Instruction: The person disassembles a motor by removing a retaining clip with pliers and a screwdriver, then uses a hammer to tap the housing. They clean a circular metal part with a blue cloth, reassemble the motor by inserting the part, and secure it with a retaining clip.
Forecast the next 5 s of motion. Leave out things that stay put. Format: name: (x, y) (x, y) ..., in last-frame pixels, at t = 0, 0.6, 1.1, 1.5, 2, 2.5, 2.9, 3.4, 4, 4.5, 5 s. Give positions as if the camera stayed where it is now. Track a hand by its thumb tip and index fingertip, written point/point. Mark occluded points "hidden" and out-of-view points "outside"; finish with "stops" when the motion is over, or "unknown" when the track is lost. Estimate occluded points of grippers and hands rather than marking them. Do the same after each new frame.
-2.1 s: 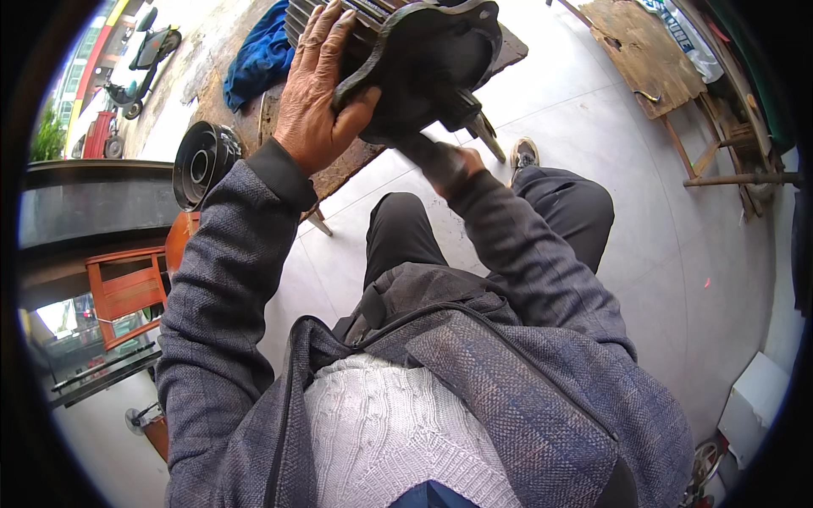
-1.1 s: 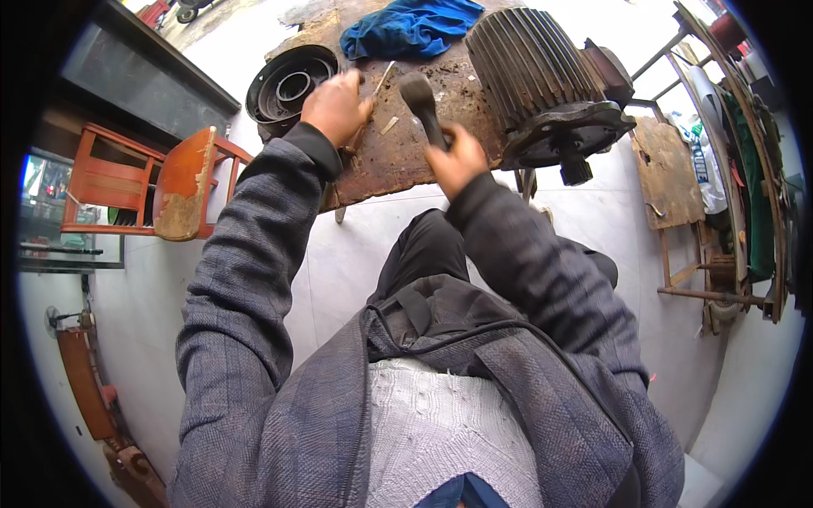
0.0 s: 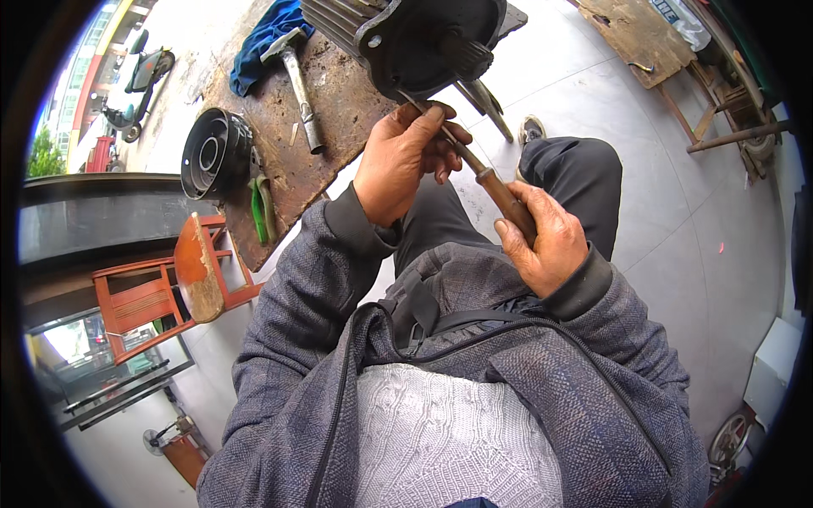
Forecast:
ribbed electric motor: (409, 32) (409, 32) (409, 32) (409, 32) (409, 32) (433, 30) (435, 24) (409, 12) (392, 31) (384, 32) (380, 34)
wooden-handled screwdriver: (470, 159) (462, 161) (464, 157) (453, 167) (458, 164) (463, 144) (457, 150) (569, 139) (528, 117) (516, 115) (510, 116)
left hand: (433, 107)/(449, 116) (426, 102)/(438, 114) (428, 101)/(445, 110) (423, 106)/(437, 117) (427, 104)/(442, 115) (346, 11)/outside outside outside outside outside outside
right hand: (502, 224)/(510, 184) (488, 216)/(489, 170) (489, 217)/(491, 169) (466, 240)/(477, 180) (473, 232)/(482, 176) (496, 206)/(474, 157) (475, 196)/(465, 163) (583, 183)/(582, 173) (548, 152)/(548, 120) (533, 160)/(536, 119) (532, 160)/(528, 123)

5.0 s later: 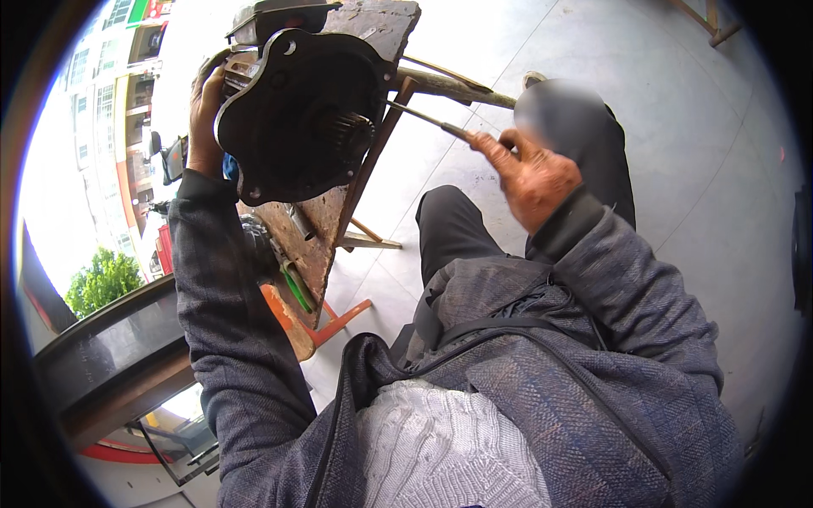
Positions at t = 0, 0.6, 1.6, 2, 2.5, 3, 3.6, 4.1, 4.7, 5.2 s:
ribbed electric motor: (302, 109) (299, 109) (299, 110) (301, 109) (306, 107) (304, 96) (284, 78) stops
wooden-handled screwdriver: (455, 131) (451, 135) (447, 137) (446, 129) (446, 111) (452, 118) (497, 171) (313, 249) (272, 213) (262, 230)
left hand: (227, 78)/(232, 62) (216, 75)/(232, 58) (228, 86)/(232, 64) (222, 78)/(235, 60) (225, 72)/(239, 56) (234, 67)/(236, 50) (193, 250)/(178, 236) (324, 308)/(301, 292) (254, 306)/(243, 300) (248, 263)/(243, 262)
right hand: (502, 167)/(472, 135) (503, 174)/(475, 137) (474, 157)/(464, 140) (474, 145)/(452, 118) (489, 133)/(451, 99) (462, 141)/(465, 118) (510, 184)/(496, 151) (338, 261)/(324, 254) (298, 228)/(278, 215) (275, 239)/(266, 223)

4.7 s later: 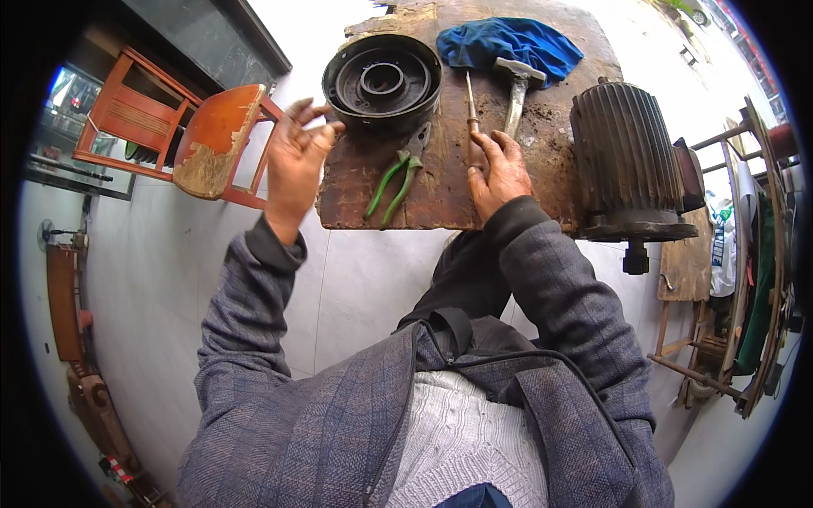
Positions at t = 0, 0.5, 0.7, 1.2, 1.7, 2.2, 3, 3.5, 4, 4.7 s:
wooden-handled screwdriver: (474, 124) (455, 122) stops
round black motor end cap: (381, 79) (384, 81) (384, 81) (389, 81) (324, 37) (316, 93) (382, 103) (383, 59) (395, 59) (362, 60)
black fan cover with fan: (384, 114) (384, 114) (384, 114) (384, 114) (382, 85) (416, 20) outside stops
blue cloth: (508, 46) (508, 46) (508, 46) (508, 46) (508, 46) (508, 46) (512, 41) (503, 42) (505, 43) (524, 25)
left hand: (330, 131)/(316, 101) (342, 78)/(333, 67) (359, 73)/(348, 52) (398, 97)/(389, 57) (332, 46)/(328, 5) (324, 100)/(316, 59) (349, 104)/(328, 98) (383, 28)/(381, 12) (410, 43)/(392, 27) (363, 29)/(357, 34)
right hand: (476, 169)/(478, 136) (468, 150)/(472, 126) (464, 133)/(470, 110) (435, 81)/(453, 59) (425, 66)/(454, 62) (456, 33)/(463, 27) (445, 60)/(454, 52) (499, 52)/(508, 36) (486, 56)/(498, 34) outside

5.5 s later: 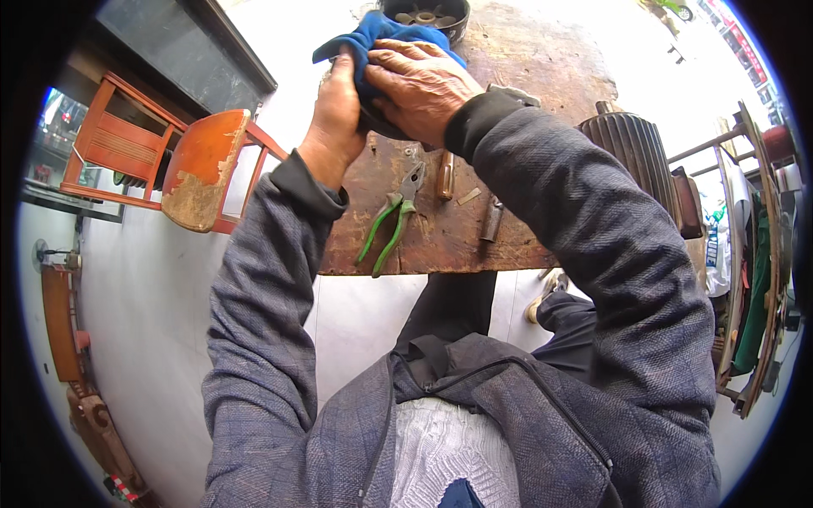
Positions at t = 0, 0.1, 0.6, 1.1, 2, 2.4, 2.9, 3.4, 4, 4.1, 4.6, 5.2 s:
round black motor end cap: (384, 117) (402, 108) (423, 81) (433, 53) (525, 42) (450, 58) (452, 90) (403, 60) (405, 64) (422, 67) (466, 69) (476, 69)
blue cloth: (381, 44) (381, 32) (488, 64) (421, 147) (432, 100) (464, 70) (461, 92) (523, 131) (551, 80) stops
left hand: (345, 50)/(375, 47) (366, 42)/(389, 44) (368, 41)/(391, 37) (391, 37)/(399, 30) outside (335, 1)/outside (365, 27)/(386, 22) (315, 20)/(329, 16) (329, 34)/(368, 32) (356, 33)/(397, 36) (420, 24)/(439, 36) (451, 47)/(430, 66)
right hand: (374, 91)/(368, 62) (383, 78)/(386, 58) (475, 18)/(481, 13) (416, 106)/(426, 108) (428, 129)/(459, 26) (521, 93)/(482, 72) (460, 103)/(465, 61) (554, 56)/(552, 42) (523, 164)/(510, 119) (519, 268)/(505, 229) (601, 306)/(598, 269) (709, 272)/(713, 250)

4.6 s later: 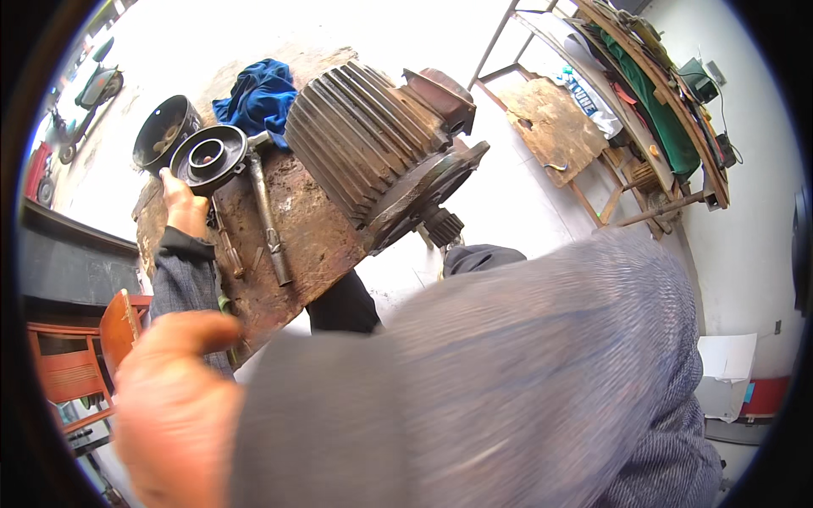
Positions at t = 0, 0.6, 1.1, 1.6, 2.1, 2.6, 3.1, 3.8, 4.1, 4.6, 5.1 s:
ribbed electric motor: (375, 152) (375, 152) (375, 152) (384, 139) (341, 156) (346, 152) (373, 157) (335, 159) (338, 146) stops
left hand: (163, 150)/(182, 144) (187, 151)/(193, 172) (146, 212)/(144, 212) (339, 235)/(267, 183) (445, 224)/(367, 153) (413, 197)/(355, 142) (375, 167)/(353, 118) (272, 175)/(243, 163) (306, 211)/(286, 197) (300, 219)/(276, 200) (303, 213)/(274, 196)
right hand: (305, 306)/(261, 286) (527, 130)/(516, 107) (500, 78)/(495, 71) (495, 58)/(469, 69) (473, 65)/(443, 78) (470, 68)/(438, 83) (506, 104)/(473, 108) (439, 101)/(439, 92) (413, 90)/(424, 83) (392, 100)/(412, 83) (408, 103)/(410, 87)

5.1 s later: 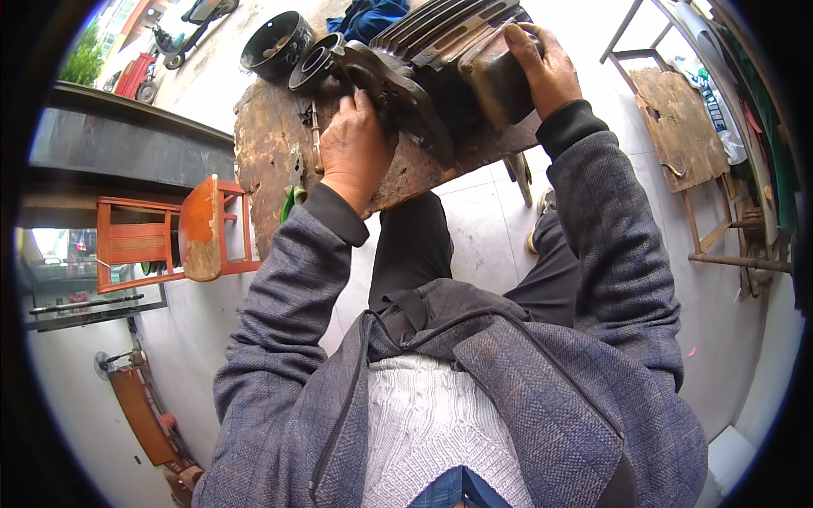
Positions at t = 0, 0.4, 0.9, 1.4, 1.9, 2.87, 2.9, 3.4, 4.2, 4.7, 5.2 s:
left hand: (394, 127)/(367, 105) (403, 135)/(390, 126) (376, 121)/(364, 109) (388, 117)/(388, 119) (389, 128)/(378, 121) (352, 23)/outside (351, 22)/outside (341, 24)/(341, 1) (239, 60)/(225, 57) (195, 109)/(168, 115) (257, 90)/(239, 83)
right hand: (508, 34)/(519, 26) (513, 28)/(523, 31) (510, 18)/(519, 27) (505, 17)/(515, 27) (507, 17)/(515, 31) (418, 110)/(478, 85) (410, 119)/(473, 86) (462, 166)/(484, 125) (487, 226)/(495, 223) (487, 217)/(493, 210) (554, 202)/(553, 193)

